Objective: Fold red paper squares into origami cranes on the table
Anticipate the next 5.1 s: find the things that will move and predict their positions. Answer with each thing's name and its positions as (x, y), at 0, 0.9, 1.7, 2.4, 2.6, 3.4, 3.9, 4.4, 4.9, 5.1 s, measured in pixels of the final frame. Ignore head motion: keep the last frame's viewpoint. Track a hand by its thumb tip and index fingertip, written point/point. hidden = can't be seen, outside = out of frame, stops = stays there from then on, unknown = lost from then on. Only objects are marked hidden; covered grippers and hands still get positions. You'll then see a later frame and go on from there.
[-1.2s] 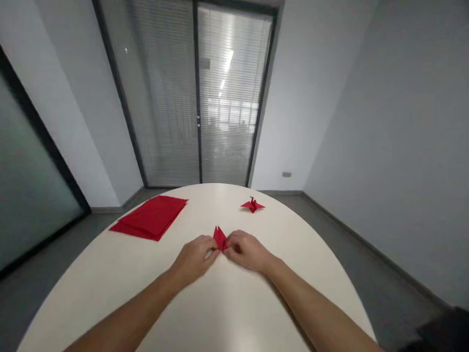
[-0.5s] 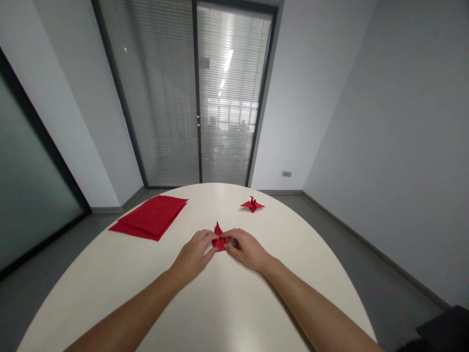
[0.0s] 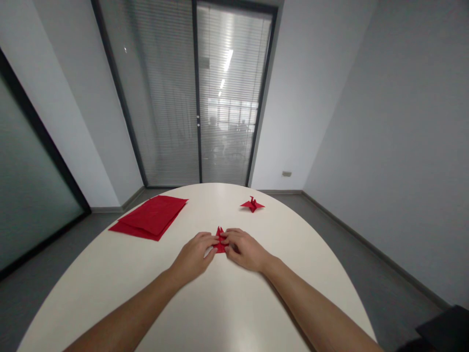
red origami crane: (221, 242) (223, 245) (222, 246) (221, 245) (222, 244) (220, 246) (216, 232) (217, 227) (219, 230) (219, 232)
left hand: (215, 248)/(222, 243) (215, 251)/(225, 246) (219, 254)/(223, 250) (213, 246)/(216, 244) (211, 246)/(217, 242) (213, 245)/(218, 244) (211, 235)/(210, 233) (218, 236)/(212, 233) (217, 236)/(216, 231) (217, 236)/(216, 239)
right hand: (229, 250)/(221, 247) (229, 254)/(220, 237) (225, 256)/(220, 237) (227, 246)/(223, 242) (227, 245)/(225, 241) (226, 243)/(224, 243) (218, 249)/(227, 219) (220, 243)/(220, 237) (222, 236)/(223, 233) (224, 234)/(224, 237)

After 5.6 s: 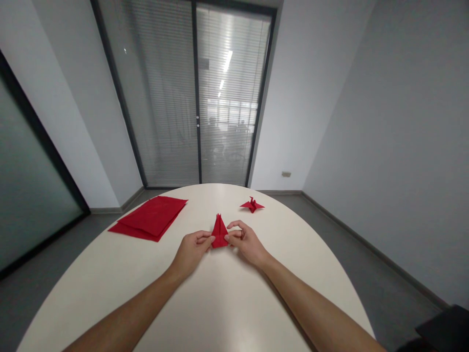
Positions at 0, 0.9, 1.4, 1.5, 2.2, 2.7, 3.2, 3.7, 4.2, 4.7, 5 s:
red origami crane: (219, 234) (220, 236) (220, 236) (220, 236) (219, 236) (220, 239) (221, 242) (221, 242) (221, 240) (219, 241) (221, 245)
right hand: (225, 236)/(228, 229) (225, 238)/(222, 238) (223, 242)/(225, 231) (223, 241)/(224, 231) (224, 238)/(224, 234) (224, 238)/(222, 236) (223, 239)/(223, 240) (223, 237)/(222, 240) (224, 236)/(221, 237) (224, 235)/(220, 234) (227, 232)/(225, 220)

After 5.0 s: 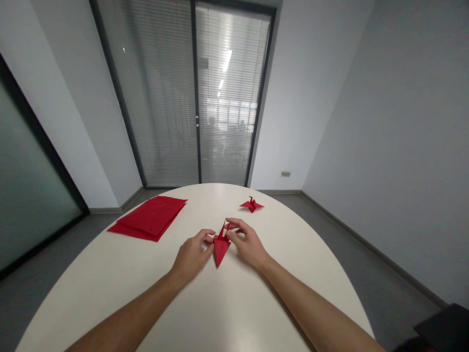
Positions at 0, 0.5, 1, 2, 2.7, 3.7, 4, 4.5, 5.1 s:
right hand: (227, 233)/(225, 220) (231, 227)/(230, 228) (228, 231)/(228, 225) (229, 230)/(228, 231) (229, 231)/(228, 230) (228, 234)/(226, 233) (229, 232)/(229, 231) (229, 231)/(230, 224) (228, 232)/(229, 225)

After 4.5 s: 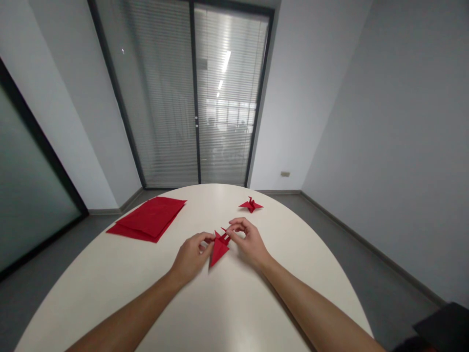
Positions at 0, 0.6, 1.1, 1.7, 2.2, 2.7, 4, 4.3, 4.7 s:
red origami crane: (219, 246) (219, 245) (216, 239) (217, 237) (217, 237) (220, 238) (246, 217) (258, 216) (257, 220)
left hand: (213, 243)/(218, 239) (213, 242)/(218, 238) (211, 236)/(212, 234) (213, 238)/(212, 237) (212, 236)/(212, 235) (214, 239)/(215, 238) (209, 243)/(209, 237) (209, 249)/(210, 243) (211, 253)/(214, 245)
right hand: (228, 231)/(230, 224) (227, 232)/(229, 225) (227, 235)/(228, 223) (226, 236)/(227, 234) (224, 243)/(226, 228) (224, 240)/(227, 237) (249, 223)/(257, 219) (263, 220)/(269, 223) (261, 225)/(266, 229)

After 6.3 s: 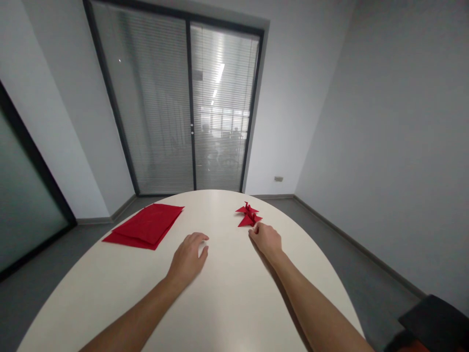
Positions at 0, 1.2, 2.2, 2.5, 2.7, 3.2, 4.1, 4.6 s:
red paper square: (147, 224) (161, 209) (215, 265) (217, 266) (218, 267) (214, 262) (215, 258) (213, 257)
left hand: (204, 246)/(209, 240) (168, 225)/(170, 228) (204, 259)/(209, 247) (206, 265)/(214, 256) (209, 268)/(215, 247) (208, 259)/(209, 244) (213, 258)/(214, 241) (210, 261)/(213, 242)
right hand: (253, 231)/(256, 236) (229, 250)/(225, 238) (214, 268)/(210, 247) (220, 267)/(212, 249) (214, 269)/(213, 242) (210, 260)/(215, 239) (212, 256)/(217, 234) (212, 276)/(213, 241)

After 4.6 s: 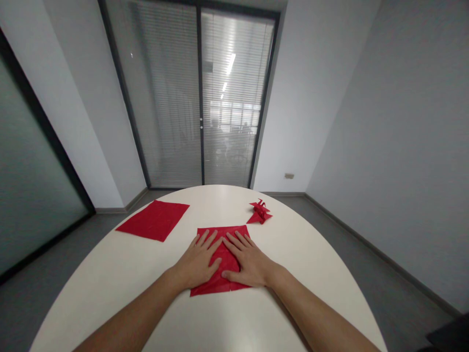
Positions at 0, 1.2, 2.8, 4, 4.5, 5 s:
red paper square: (223, 256) (219, 254) (220, 244) stops
left hand: (220, 260)/(223, 240) (215, 277)/(219, 250) (205, 254)/(205, 257) (200, 242)/(198, 225) (201, 243)/(200, 225) (225, 266)/(222, 246)
right hand: (222, 278)/(223, 239) (233, 294)/(225, 250) (243, 248)/(248, 257) (241, 235)/(241, 239) (240, 236)/(240, 239) (236, 244)/(235, 227)

